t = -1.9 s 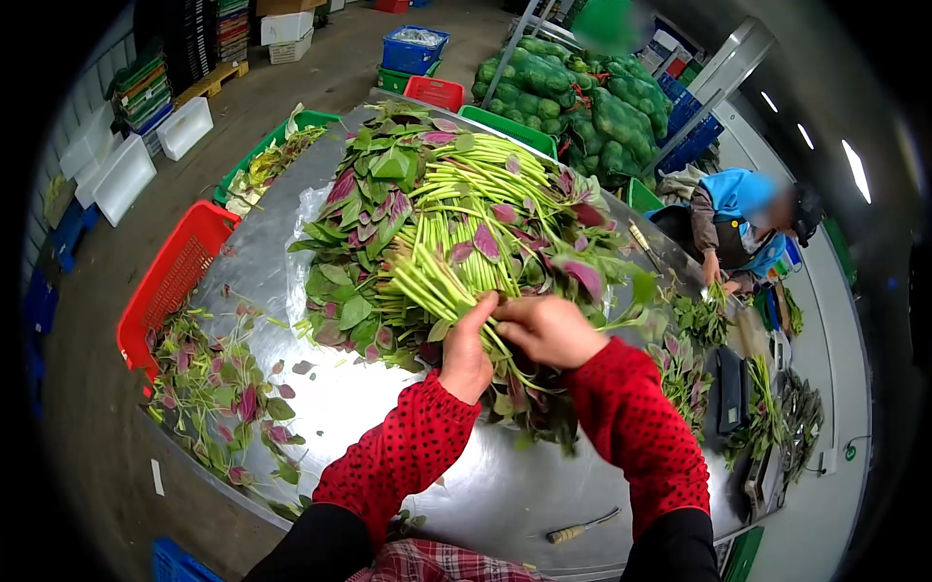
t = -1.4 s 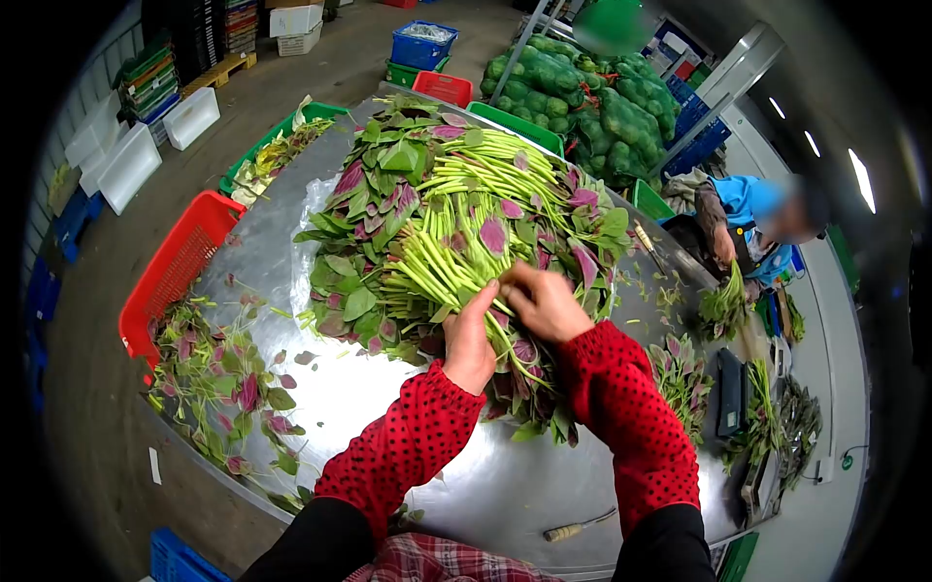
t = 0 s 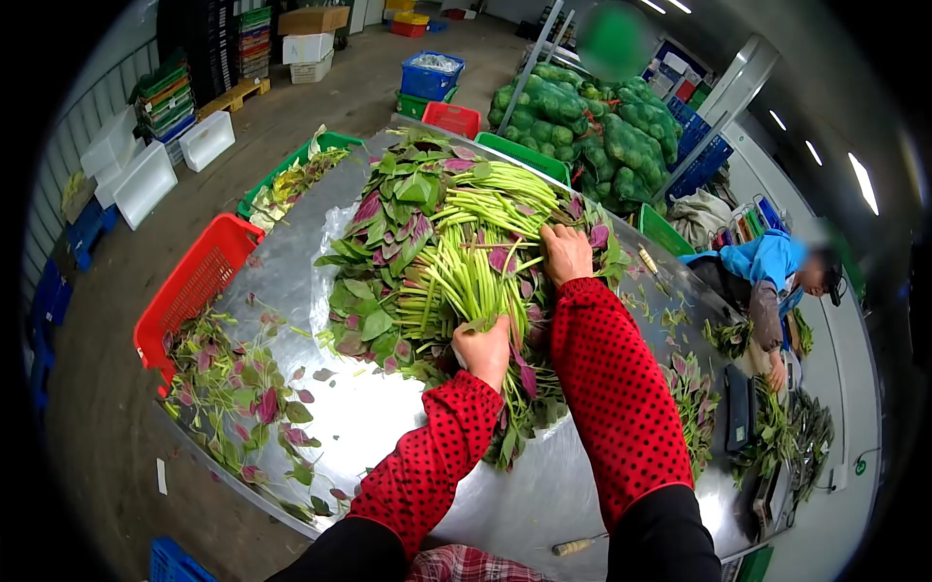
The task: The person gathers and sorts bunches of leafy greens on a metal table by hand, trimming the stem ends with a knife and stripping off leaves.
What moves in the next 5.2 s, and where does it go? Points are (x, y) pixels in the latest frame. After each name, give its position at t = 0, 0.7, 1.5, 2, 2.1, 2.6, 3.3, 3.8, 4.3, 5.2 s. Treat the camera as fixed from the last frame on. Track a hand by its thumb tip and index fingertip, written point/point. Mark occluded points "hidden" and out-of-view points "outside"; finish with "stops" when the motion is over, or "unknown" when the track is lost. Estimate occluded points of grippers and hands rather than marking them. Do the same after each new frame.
bunch of green and purple leafy greens: (488, 320) (479, 342) (497, 381) (523, 515) (524, 530) (524, 536) (378, 445) (337, 428) (333, 434) (379, 495)
curved knife with wooden handle: (582, 544) (582, 544) (582, 544) (582, 544) (582, 544) (582, 544) (582, 544) (595, 525) hidden hidden
left hand: (500, 314)/(498, 316) (483, 321)/(484, 309) (511, 390)/(521, 372) (511, 503)/(545, 470) (513, 520)/(543, 502) (521, 557)/(546, 540) (418, 478)/(434, 456) (410, 459)/(404, 444) (419, 461)/(410, 454) (418, 477)/(415, 473)
right hand: (547, 240)/(545, 237) (486, 312)/(501, 300) (497, 343)/(497, 345) (514, 440)/(556, 360) (508, 465)/(547, 392) (543, 467)/(545, 430) (585, 544)/(608, 531) (578, 531)/(587, 538) (441, 485)/(449, 478) (417, 510)/(421, 500)

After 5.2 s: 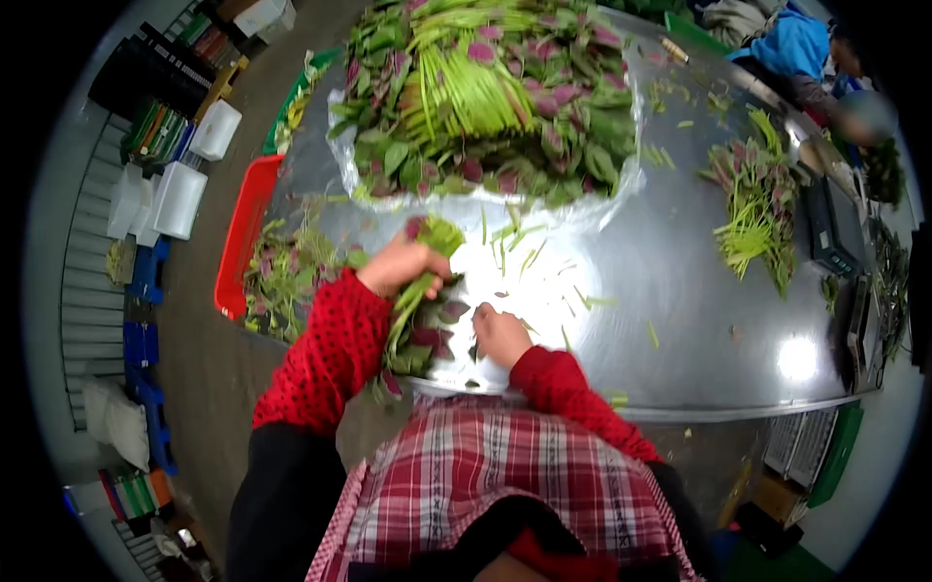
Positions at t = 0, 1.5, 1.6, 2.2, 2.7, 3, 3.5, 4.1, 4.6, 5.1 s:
bunch of green and purple leafy greens: (412, 298) (618, 354) (582, 355) (323, 242) (443, 253) (455, 264) (476, 285) (435, 248) (402, 239) (370, 249)
curved knife with wooden handle: hidden (716, 366) (687, 376) (488, 308) (627, 308) (673, 343) stops
left hand: (447, 269)/(445, 265) (574, 299)/(575, 288) (549, 303)/(547, 294) (266, 194)/(268, 188) (422, 203)/(419, 199) (543, 266)/(541, 253) (490, 313)/(499, 235) (432, 265)/(440, 249) (377, 257)/(388, 244) (367, 263)/(371, 257)
right hand: (474, 323)/(480, 314) (693, 370)/(694, 368) (671, 382)/(672, 379) (486, 310)/(486, 298) (599, 323)/(603, 315) (578, 343)/(606, 320) (512, 342)/(520, 326) (531, 358)/(527, 354) (523, 359)/(519, 363) (518, 359)/(517, 361)

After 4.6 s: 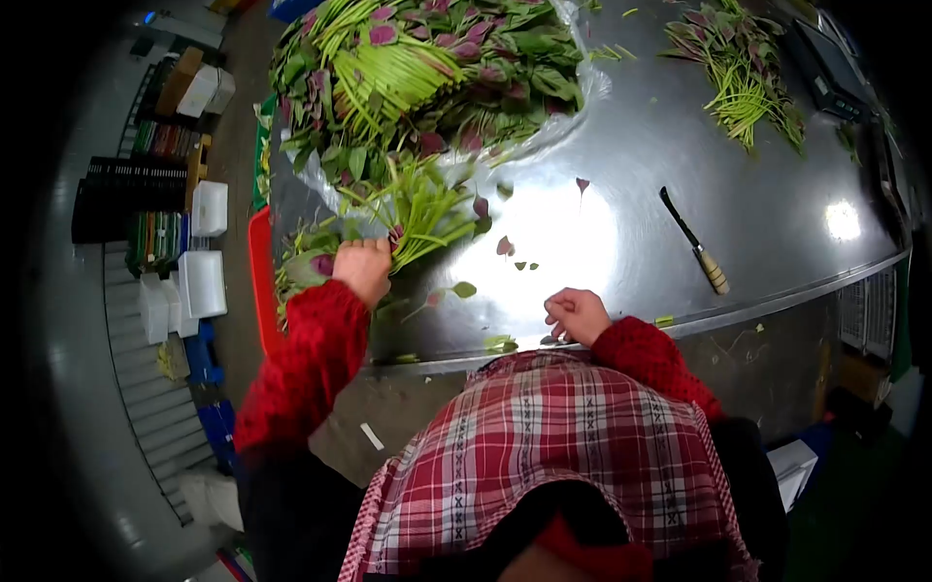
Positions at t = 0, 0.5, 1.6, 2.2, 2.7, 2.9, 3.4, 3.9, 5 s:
bunch of green and purple leafy greens: (386, 236) (364, 256) (378, 247) (378, 245) (389, 282) (417, 300) (415, 314) (415, 318) (431, 328)
left hand: (370, 261)/(374, 245) (367, 270)/(369, 263) (394, 251)/(396, 228) (397, 250)/(398, 229) (381, 292)/(368, 265) (413, 314)/(413, 278) (417, 349)/(428, 312) (414, 365)/(430, 329) (408, 336)/(443, 299)
right hand: (550, 306)/(548, 311) (544, 308)/(545, 310) (455, 233)/(467, 239) (443, 232)/(457, 247) (491, 237)/(498, 247) (460, 248)/(461, 252) (545, 171)/(545, 184) (511, 202)/(514, 207) (448, 314)/(445, 303)

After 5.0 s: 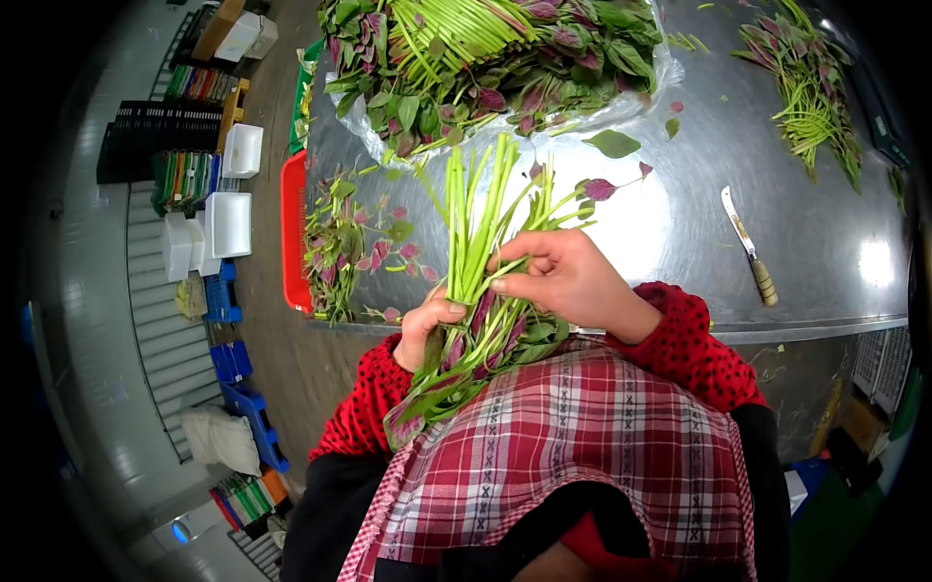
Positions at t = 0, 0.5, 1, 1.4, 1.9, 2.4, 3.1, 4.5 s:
bunch of green and purple leafy greens: (478, 298) (485, 307) (490, 302) (490, 299) (492, 299) (500, 296) (530, 270) (566, 223)
left hand: (453, 304)/(493, 268) (480, 352)/(501, 310) (475, 333)/(501, 317) (471, 334)/(504, 302) (475, 337)/(494, 313) (493, 339)/(506, 318) (388, 209)/(390, 200) (558, 271)/(563, 277)
right hand: (502, 287)/(499, 274) (584, 198)/(586, 204) (553, 219)/(563, 208) (524, 287)/(522, 264) (625, 110)/(631, 121) (604, 147)/(608, 92) (608, 337)/(593, 324) (578, 299)/(572, 291)

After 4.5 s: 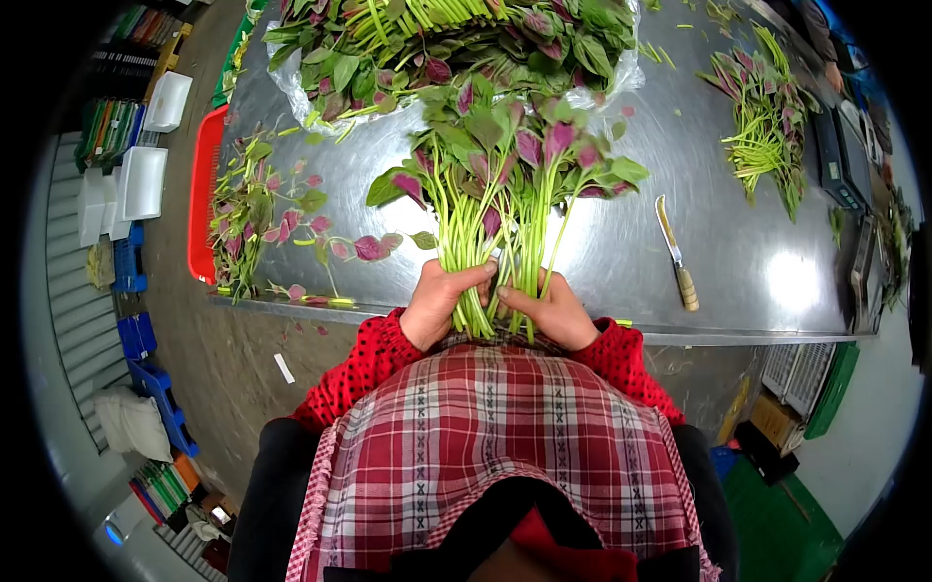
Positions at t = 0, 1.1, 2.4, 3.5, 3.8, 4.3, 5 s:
bunch of green and purple leafy greens: (498, 211) (457, 148) (463, 163) (467, 179) (461, 186) (454, 199) (452, 201)
left hand: (484, 260)/(487, 267) (396, 176)/(405, 182) (420, 212)/(421, 211) (480, 258)/(481, 238) (464, 248)/(468, 238) (448, 250)/(449, 241) (444, 226)/(445, 229)
right hand: (502, 292)/(496, 282) (528, 214)/(525, 229) (505, 244)/(498, 251) (487, 233)/(487, 233) (471, 265)/(479, 257) (474, 281)/(470, 262) (465, 289)/(461, 272)

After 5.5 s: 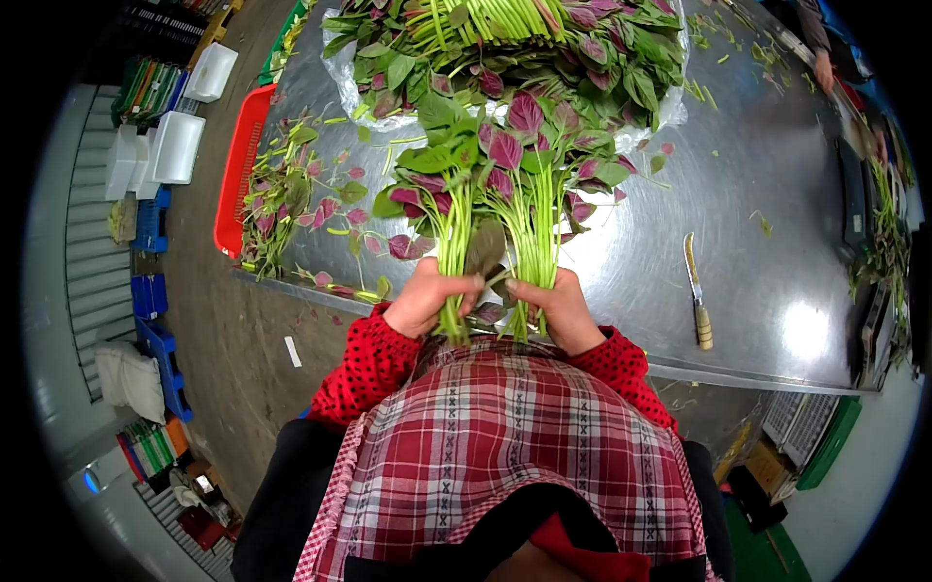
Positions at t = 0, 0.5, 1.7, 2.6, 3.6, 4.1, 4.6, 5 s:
bunch of green and purple leafy greens: (498, 211) (490, 203) (499, 195) (497, 221) (604, 155) (833, 166) (829, 198) (825, 190)
left hand: (480, 282)/(480, 283) (445, 266)/(448, 259) (476, 268)/(491, 275) (477, 257)/(492, 266) (473, 229)/(501, 235) (561, 230)/(569, 248) (654, 255)/(664, 218) (439, 193)/(436, 158)
right hand: (510, 286)/(510, 280) (537, 267)/(535, 268) (498, 248)/(504, 250) (519, 285)/(516, 282) (554, 193)/(547, 185) (736, 208)/(736, 191) (789, 209)/(791, 217) (691, 212)/(713, 201)

